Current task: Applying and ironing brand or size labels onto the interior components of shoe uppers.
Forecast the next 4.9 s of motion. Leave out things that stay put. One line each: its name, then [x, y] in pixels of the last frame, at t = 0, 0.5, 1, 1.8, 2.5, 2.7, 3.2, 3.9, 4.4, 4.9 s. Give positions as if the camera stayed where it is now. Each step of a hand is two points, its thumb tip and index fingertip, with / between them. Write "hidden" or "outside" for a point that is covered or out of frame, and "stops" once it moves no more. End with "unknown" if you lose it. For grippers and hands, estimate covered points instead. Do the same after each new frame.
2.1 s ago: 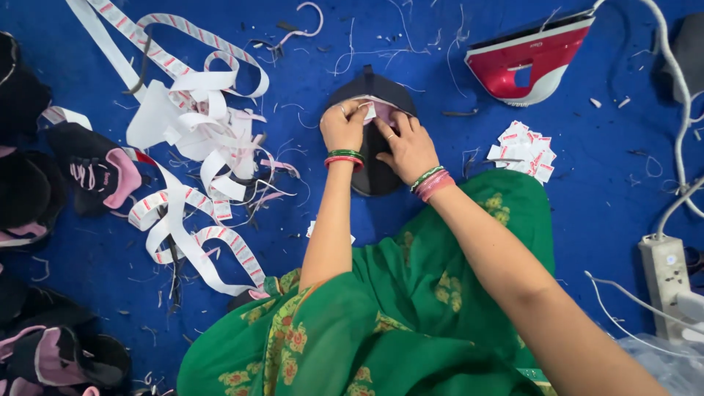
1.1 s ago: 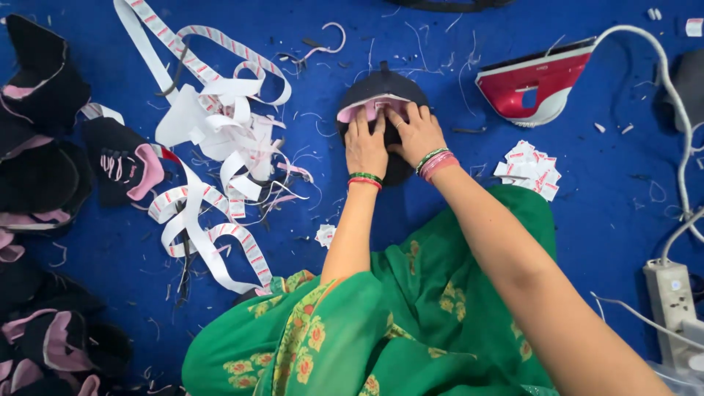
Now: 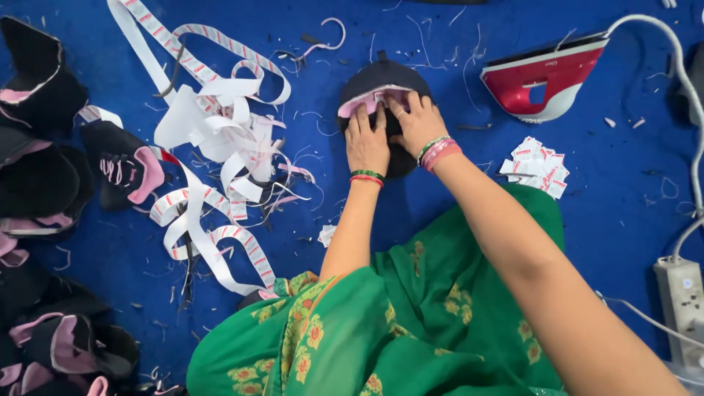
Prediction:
red and white electric iron: [542, 81] [542, 81] [542, 81] [447, 117] [456, 119] [451, 129] [440, 123] [437, 118] [449, 121] [443, 118]
black shoe upper with pink lining: [384, 117] [386, 112] [387, 112] [398, 110] [404, 110] stops
left hand: [381, 131]/[380, 103] [384, 127]/[383, 99] [382, 128]/[386, 100] [393, 132]/[394, 99] [390, 129]/[388, 105] [384, 133]/[365, 104] [387, 140]/[368, 100] [390, 136]/[371, 98] [388, 135]/[373, 94] [387, 134]/[394, 103]
right hand: [394, 138]/[386, 94] [397, 138]/[390, 97] [525, 122]/[560, 103] [430, 116]/[421, 91] [438, 109]/[430, 84] [440, 106]/[431, 87] [435, 101]/[418, 82] [430, 91]/[423, 77] [438, 99]/[433, 79] [431, 102]/[428, 81]

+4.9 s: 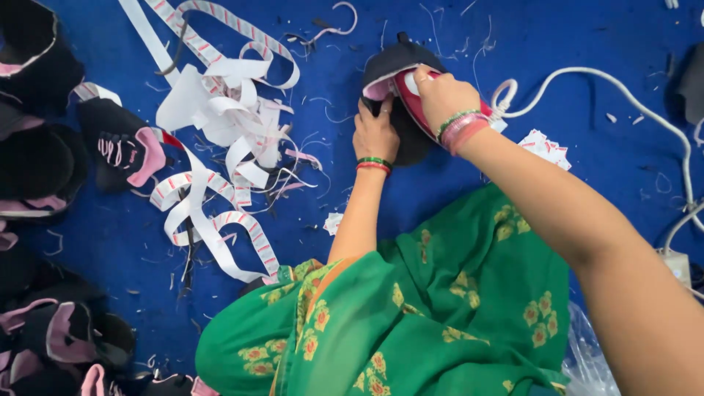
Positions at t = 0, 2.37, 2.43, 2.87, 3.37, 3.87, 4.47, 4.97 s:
red and white electric iron: [442, 105] [559, 79] stops
black shoe upper with pink lining: hidden [366, 149] [388, 143] [388, 146] [397, 118] [392, 126] stops
small white label: hidden hidden hidden hidden hidden hidden [379, 160] [387, 116]
left hand: [384, 122]/[391, 91] [306, 147]/[317, 140] [342, 134]/[360, 127] [280, 356]/[283, 338] unknown
right hand: [430, 89]/[427, 68] [420, 212]/[423, 143] [403, 213]/[406, 150] [404, 159]/[406, 131] [421, 130]/[443, 104] [385, 156]/[404, 115] [395, 162]/[394, 117] [393, 162]/[397, 121]

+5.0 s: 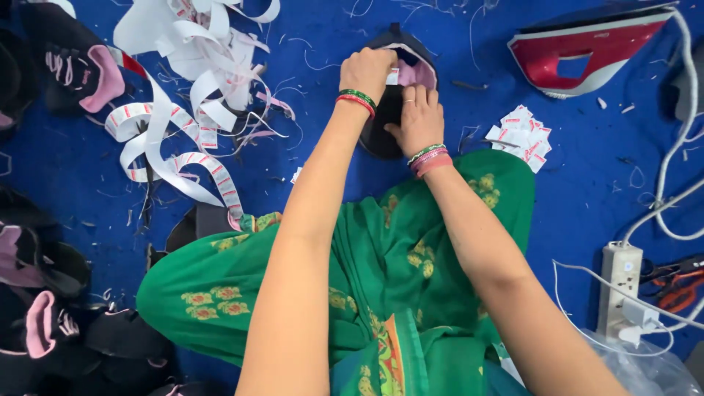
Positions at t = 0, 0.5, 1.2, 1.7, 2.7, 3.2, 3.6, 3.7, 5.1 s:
red and white electric iron: [585, 53] [585, 53] [585, 53] [571, 65] [445, 87] [448, 95] [443, 94] [437, 89] [451, 92]
black shoe upper with pink lining: [396, 95] [392, 90] [397, 87] [395, 89] [404, 82] [400, 83] [409, 86] [406, 84] [410, 78]
left hand: [389, 61]/[392, 62] [380, 106]/[387, 75] [384, 100]/[385, 73] [377, 109]/[385, 69] [385, 107]/[393, 68] [374, 107]/[369, 74] [381, 119]/[383, 65] [380, 116]/[382, 65] [379, 106]/[389, 59]
right hand: [390, 130]/[402, 83] [391, 127]/[394, 79] [433, 123]/[445, 98] [560, 78]/[591, 58] [413, 81]/[426, 50] [416, 76]/[432, 40] [411, 90]/[420, 57] [403, 79]/[416, 47] [421, 69]/[438, 37]

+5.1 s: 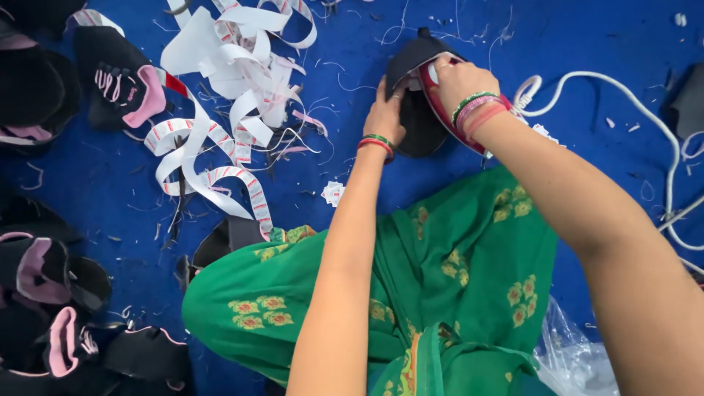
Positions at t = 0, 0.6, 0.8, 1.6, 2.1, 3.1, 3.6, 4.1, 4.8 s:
red and white electric iron: [462, 105] [453, 101] [448, 103] [458, 99] [546, 121] [601, 73] [592, 73] stops
black shoe upper with pink lining: [422, 95] [419, 94] [424, 95] [421, 97] [408, 128] hidden hidden hidden hidden
black shoe upper with pink lining: [73, 343] [73, 343] [73, 343] [73, 343] [73, 343] [73, 343] [42, 356] [46, 266] [428, 143]
left hand: [394, 120]/[402, 78] [397, 117]/[400, 72] [397, 118]/[396, 69] [394, 121]/[397, 84] [382, 106]/[381, 80] [179, 351]/[130, 342] [153, 329]/[111, 309] [14, 301]/outside [415, 66]/[374, 73]
right hand: [435, 85]/[448, 57] [421, 85]/[432, 57] [426, 101]/[433, 70] [425, 88]/[439, 60] [523, 111]/[538, 79] [573, 85]/[598, 77] [542, 119]/[546, 109] [426, 133]/[421, 122] [520, 103]/[450, 108]

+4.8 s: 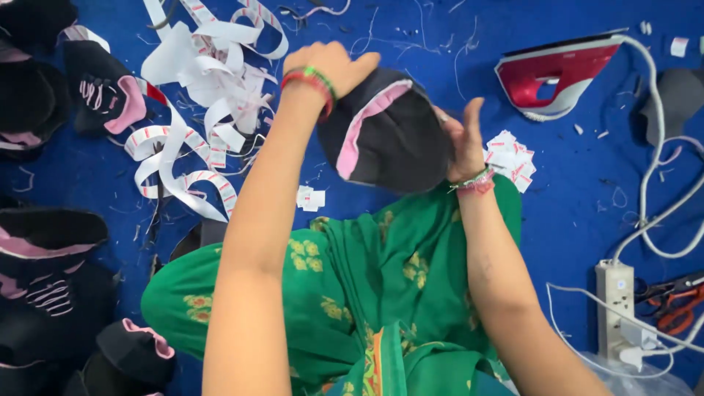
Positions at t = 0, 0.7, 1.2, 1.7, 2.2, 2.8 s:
black shoe upper with pink lining: [385, 132] [376, 103] [384, 98] [384, 98] [383, 109] [384, 113]
small white label: hidden hidden [523, 155] [470, 134] [380, 96] [385, 98]
left hand: [373, 57]/[338, 65] [373, 137]/[369, 98] [379, 133]/[380, 99] [408, 136]/[412, 120] [377, 94]/[376, 91] [380, 94]/[375, 92]
right hand: [472, 94]/[410, 99] [454, 127]/[461, 117] [518, 164]/[531, 160] [478, 138]/[478, 134] [385, 135]/[387, 107] [386, 136]/[389, 105]

